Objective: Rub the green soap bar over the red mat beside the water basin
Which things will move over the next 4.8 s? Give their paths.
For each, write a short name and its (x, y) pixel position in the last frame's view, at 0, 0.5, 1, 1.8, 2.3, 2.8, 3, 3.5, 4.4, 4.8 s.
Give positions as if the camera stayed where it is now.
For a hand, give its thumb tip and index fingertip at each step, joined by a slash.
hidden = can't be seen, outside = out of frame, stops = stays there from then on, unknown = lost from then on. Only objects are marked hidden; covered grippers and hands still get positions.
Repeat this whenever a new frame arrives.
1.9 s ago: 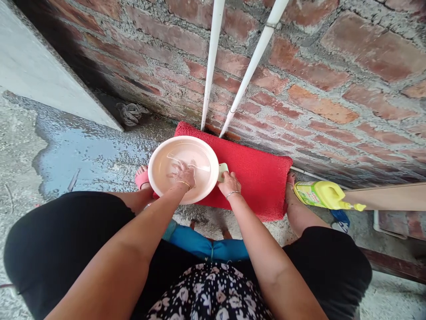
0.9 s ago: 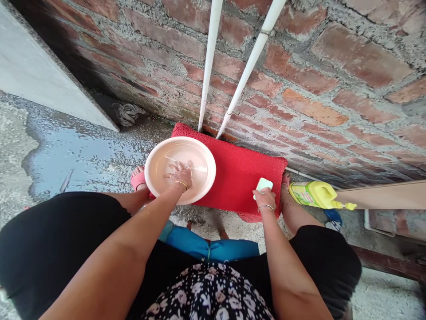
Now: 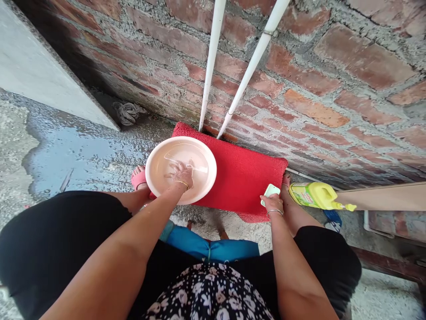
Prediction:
pale green soap bar: (271, 194) (238, 187) (257, 197) (229, 185) (270, 202) (221, 172) (231, 173) (279, 195) (269, 183) (263, 179)
right hand: (262, 195)/(269, 198) (232, 195)/(238, 193) (248, 202)/(255, 201) (226, 196)/(231, 192) (261, 203)/(267, 205) (216, 181)/(221, 176) (227, 183)/(232, 178) (268, 193)/(274, 196) (259, 186)/(266, 187) (255, 182)/(262, 183)

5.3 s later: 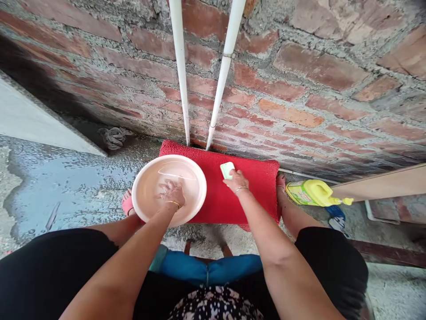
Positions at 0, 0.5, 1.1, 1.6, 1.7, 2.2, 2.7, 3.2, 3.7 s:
pale green soap bar: (228, 171) (263, 180) (224, 164) (262, 175) (244, 169) (216, 158) (277, 175) (209, 172) (274, 190)
right hand: (224, 181)/(229, 175) (255, 186)/(262, 184) (221, 175)/(226, 168) (255, 179)/(261, 178) (238, 175)/(244, 172) (214, 168)/(217, 161) (269, 179)/(276, 178) (207, 182)/(210, 176) (265, 193)/(272, 193)

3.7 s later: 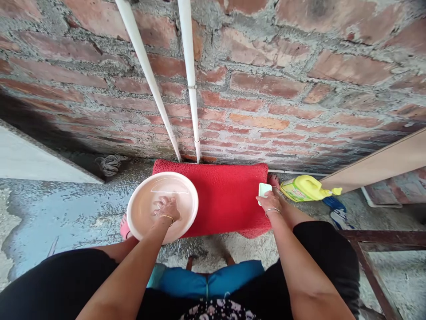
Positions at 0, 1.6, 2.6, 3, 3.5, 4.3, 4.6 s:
pale green soap bar: (265, 191) (244, 200) (245, 201) (246, 171) (272, 213) (267, 211) (251, 176)
left hand: (178, 217)/(172, 196) (193, 226)/(188, 218) (254, 211)/(244, 192) (253, 182)/(245, 169) (275, 225)/(274, 207) (269, 225)/(268, 208) (258, 188)/(252, 174)
right hand: (257, 195)/(264, 194) (239, 209)/(246, 203) (266, 192)/(263, 191) unknown

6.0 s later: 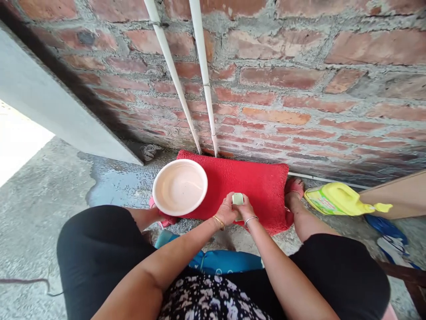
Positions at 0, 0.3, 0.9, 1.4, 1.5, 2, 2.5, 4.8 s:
pale green soap bar: (238, 199) (249, 201) (221, 198) (271, 204) (277, 204) (276, 197) (269, 184) hidden
right hand: (231, 204)/(237, 195) (243, 208)/(254, 195) (218, 207)/(226, 192) (266, 210)/(276, 202) (268, 207)/(281, 201) (269, 200)/(280, 193) (265, 189)/(276, 183) unknown

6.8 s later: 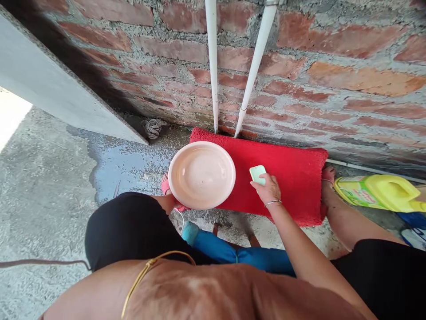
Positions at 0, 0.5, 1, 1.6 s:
pale green soap bar: (258, 175) (290, 186) (284, 174) (278, 165)
right hand: (253, 182)/(259, 177) (279, 187)/(288, 185) (275, 179)/(283, 175) (273, 171)/(281, 166)

